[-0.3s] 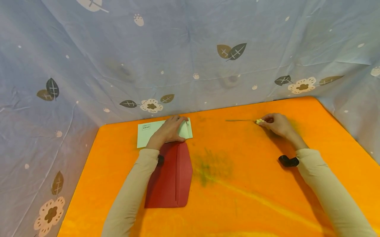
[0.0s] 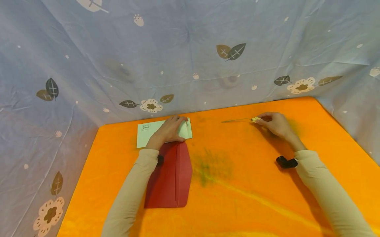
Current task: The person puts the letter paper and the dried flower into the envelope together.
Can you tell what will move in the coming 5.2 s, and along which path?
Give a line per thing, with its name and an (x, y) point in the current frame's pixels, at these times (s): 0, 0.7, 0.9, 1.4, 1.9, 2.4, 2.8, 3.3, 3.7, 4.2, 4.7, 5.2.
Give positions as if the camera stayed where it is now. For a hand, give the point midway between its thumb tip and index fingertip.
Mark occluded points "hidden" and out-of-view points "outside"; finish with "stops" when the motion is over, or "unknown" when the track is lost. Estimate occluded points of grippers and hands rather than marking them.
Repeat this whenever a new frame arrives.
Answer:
yellow dried flower with thin stem: (254, 120) (232, 119) (225, 120) (217, 121) (208, 122) (203, 122) (199, 123) (194, 125) (191, 124) (189, 125) (188, 127) hidden
right hand: (259, 120) (237, 119) (231, 120) (222, 121) (213, 121) (209, 120) (206, 121) (201, 122) (198, 121) (193, 121) stops

